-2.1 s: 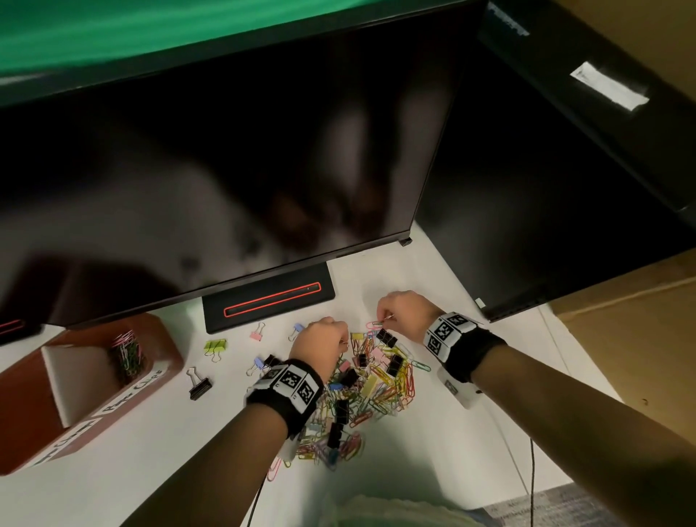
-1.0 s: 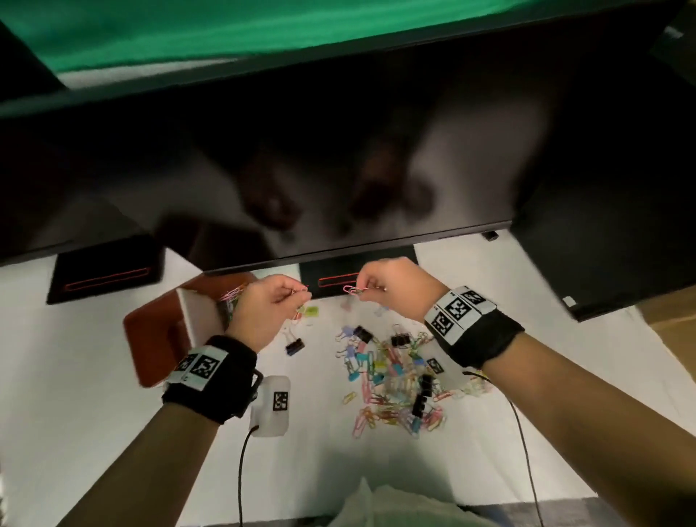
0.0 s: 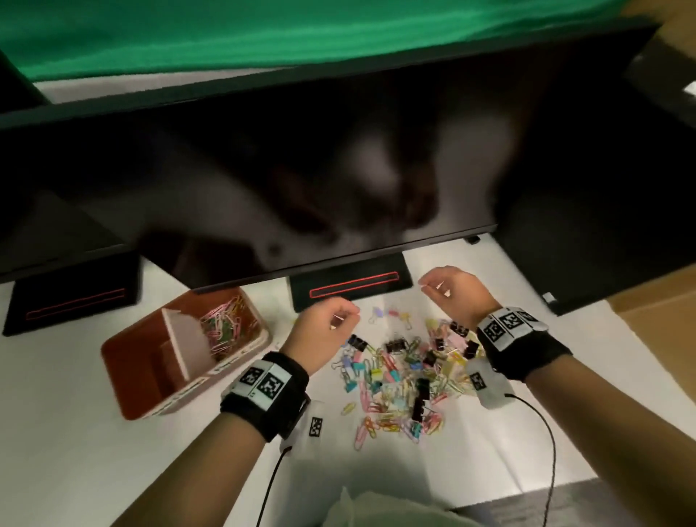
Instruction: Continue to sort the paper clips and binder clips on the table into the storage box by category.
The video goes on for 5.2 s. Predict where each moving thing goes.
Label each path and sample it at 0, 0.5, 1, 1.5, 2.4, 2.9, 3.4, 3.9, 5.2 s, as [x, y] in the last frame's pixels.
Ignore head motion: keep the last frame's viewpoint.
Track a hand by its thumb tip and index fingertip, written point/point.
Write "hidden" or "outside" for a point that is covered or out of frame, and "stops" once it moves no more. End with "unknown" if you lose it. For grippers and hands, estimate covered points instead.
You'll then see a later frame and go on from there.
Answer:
large black binder clip: [459, 328] [459, 328] [462, 324] [466, 323] hidden hidden hidden [476, 309] [476, 309]
left hand: [356, 315]/[360, 313] [430, 322]/[445, 308] [424, 315]/[426, 306] [411, 314]/[413, 295] [408, 334]/[413, 331] [400, 318]/[399, 319] [397, 332]/[392, 329] [394, 333]/[397, 332] [245, 337]/[252, 324]
right hand: [424, 288]/[420, 285] [461, 332]/[454, 317] [467, 333]/[462, 319] [463, 320]/[453, 310] [441, 331]/[420, 317] [446, 323]/[434, 315] [439, 311]/[429, 310] [430, 322]/[416, 320] [284, 314]/[277, 308]

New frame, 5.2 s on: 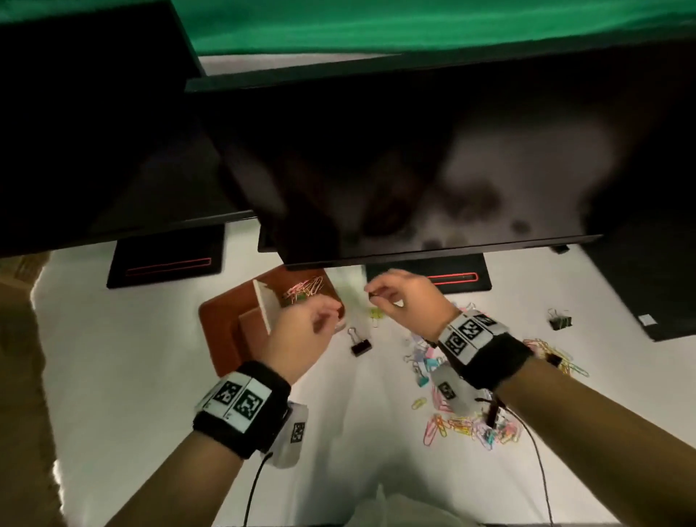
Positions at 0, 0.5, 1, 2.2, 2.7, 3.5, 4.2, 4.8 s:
black binder clip: [429, 335] [429, 335] [438, 333] [431, 338] [431, 338] [431, 338] [438, 335] [445, 332]
teal binder clip: hidden hidden [403, 379] [403, 379] [403, 379] [403, 379] [403, 379] [387, 371]
left hand: [335, 316]/[343, 305] [434, 362]/[425, 331] [415, 332]/[412, 319] [438, 386]/[436, 355] [422, 373]/[423, 370] [371, 353]/[373, 347] [335, 320]/[336, 305] [397, 369]/[397, 343]
right hand: [372, 299]/[365, 292] [446, 342]/[440, 327] [459, 331]/[446, 330] [458, 352]/[443, 341] [460, 359]/[449, 352] [446, 356]/[439, 354] [369, 300]/[364, 292] [444, 340]/[433, 326]

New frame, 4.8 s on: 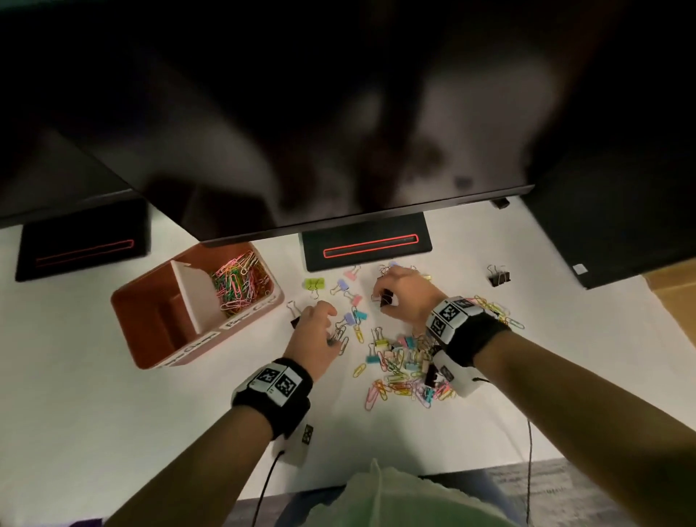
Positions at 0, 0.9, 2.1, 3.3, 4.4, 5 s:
black binder clip: [387, 298] hidden hidden [403, 288] stops
teal binder clip: [334, 341] hidden [306, 331] stops
left hand: [337, 340]/[337, 313] [335, 338]/[336, 335] [362, 362]/[361, 358] [379, 397]/[377, 382] [340, 361]/[338, 357] [209, 279]/[216, 260]
right hand: [384, 307]/[375, 293] [372, 299]/[359, 286] [373, 330]/[373, 329] [401, 388]/[387, 365] [384, 359]/[380, 357] [230, 284]/[229, 261]

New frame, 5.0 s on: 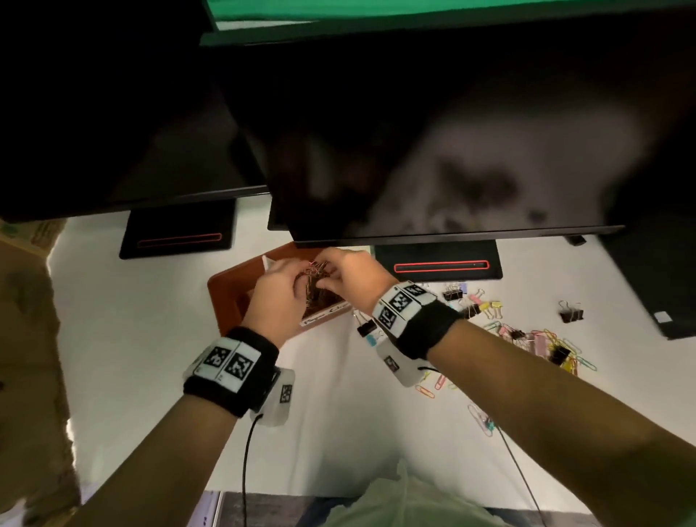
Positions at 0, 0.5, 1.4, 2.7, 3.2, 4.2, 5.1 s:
left hand: [301, 276]/[308, 260] [436, 308]/[439, 298] [438, 340]/[444, 323] [442, 330]/[449, 321] [445, 327]/[446, 325] [429, 374]/[426, 367] [425, 373]/[422, 374]
right hand: [318, 283]/[318, 263] [496, 310]/[488, 310] [495, 323]/[485, 315] [510, 314]/[500, 310] [548, 321]/[535, 312] [514, 322]/[512, 321] [498, 328]/[504, 324]

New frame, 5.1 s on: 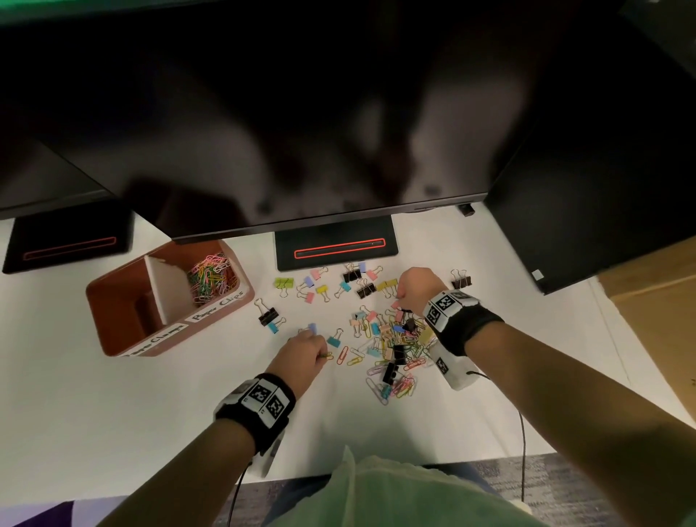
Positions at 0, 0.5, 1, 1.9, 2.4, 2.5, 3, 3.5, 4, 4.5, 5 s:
small black binder clip: [412, 308] [412, 308] [412, 308] hidden hidden hidden hidden [412, 301] [422, 284] stops
yellow paper clip: [327, 356] [326, 358] [306, 361] [230, 315] hidden hidden hidden hidden hidden hidden hidden
left hand: [325, 353]/[322, 354] [326, 357]/[324, 357] [304, 359]/[304, 358] [228, 323]/[230, 319] [205, 291]/[212, 268] [237, 302]/[245, 282] [363, 327]/[380, 307] [354, 308]/[358, 299] [355, 323]/[362, 312] [362, 319]/[361, 318] [360, 335]/[362, 335]
right hand: [394, 302]/[402, 298] [380, 305]/[374, 303] [358, 352]/[351, 351] [296, 328]/[292, 325] [215, 274]/[207, 259] [256, 280]/[249, 270] [410, 336]/[398, 314] [416, 308]/[414, 297] [411, 309]/[397, 305] [401, 316]/[401, 317] [413, 334]/[394, 311]

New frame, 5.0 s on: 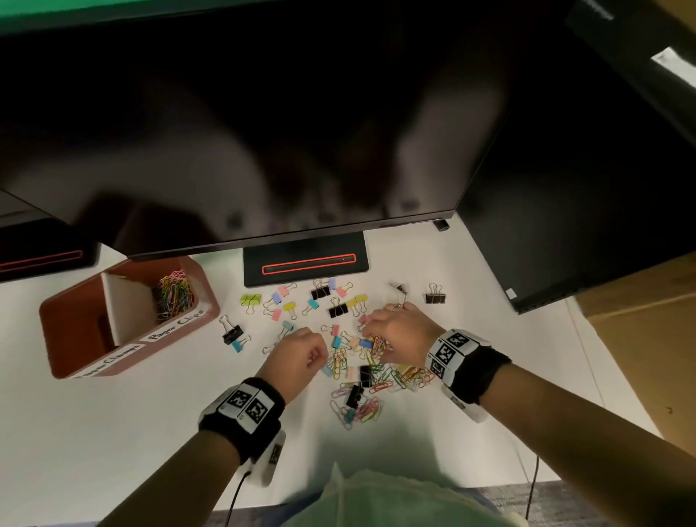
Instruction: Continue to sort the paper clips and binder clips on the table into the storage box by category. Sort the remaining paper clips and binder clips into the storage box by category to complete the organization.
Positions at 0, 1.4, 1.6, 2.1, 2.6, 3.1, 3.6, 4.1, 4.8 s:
red paper clip: [303, 377] [303, 377] [305, 376] [301, 368] [277, 367] [237, 340] [140, 283] hidden hidden
small bunch of colored paper clips: hidden [361, 321] [369, 325] [364, 324] [318, 327] [307, 334] [161, 284] hidden hidden
left hand: [324, 357]/[326, 357] [295, 352]/[298, 346] [303, 384]/[307, 373] [298, 371]/[298, 369] [272, 370]/[274, 363] [233, 346]/[228, 349] [132, 299]/[136, 294] [232, 326]/[240, 320] [347, 331]/[354, 319]
right hand: [379, 355]/[361, 331] [370, 337]/[359, 325] [373, 331]/[369, 322] [364, 329]/[356, 319] [315, 333]/[314, 326] [305, 340]/[305, 333] [158, 290]/[161, 276] [295, 311]/[294, 297] [406, 343]/[394, 319]

